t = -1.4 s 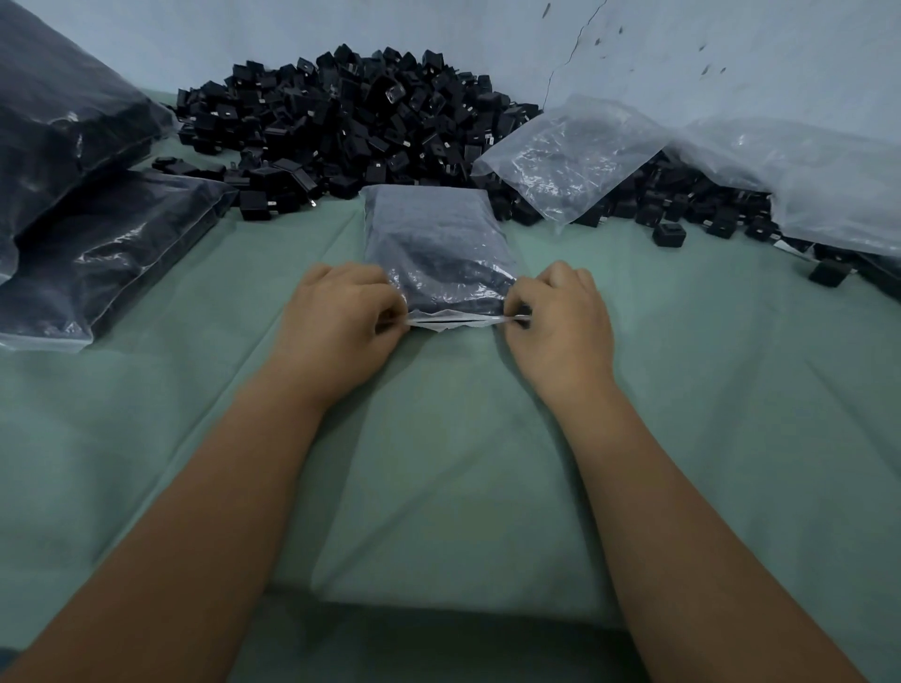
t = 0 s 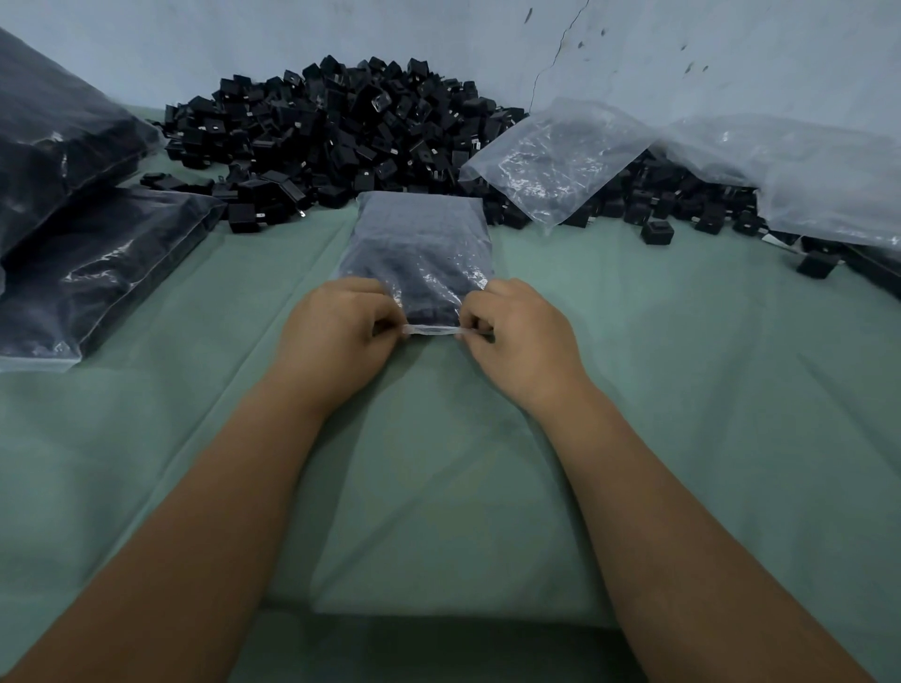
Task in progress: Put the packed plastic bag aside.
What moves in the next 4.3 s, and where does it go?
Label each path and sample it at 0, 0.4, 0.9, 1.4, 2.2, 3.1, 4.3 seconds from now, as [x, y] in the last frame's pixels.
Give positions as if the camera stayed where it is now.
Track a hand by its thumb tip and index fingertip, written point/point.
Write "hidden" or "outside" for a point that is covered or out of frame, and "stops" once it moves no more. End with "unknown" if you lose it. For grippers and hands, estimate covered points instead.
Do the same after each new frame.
small clear zip bag packed with black parts: [420, 259] [418, 258] [420, 256] [427, 257] [404, 250] [195, 102] outside
left hand: [400, 329]/[400, 327] [413, 330]/[415, 328] [426, 325]/[428, 327] [393, 317]/[391, 316] [324, 274]/[327, 275] [11, 41]/[7, 40] outside
right hand: [464, 330]/[471, 330] [469, 326]/[472, 329] [462, 335]/[456, 335] [482, 317]/[492, 320] [496, 266]/[487, 278] [296, 83]/[273, 86] outside/[39, 22]

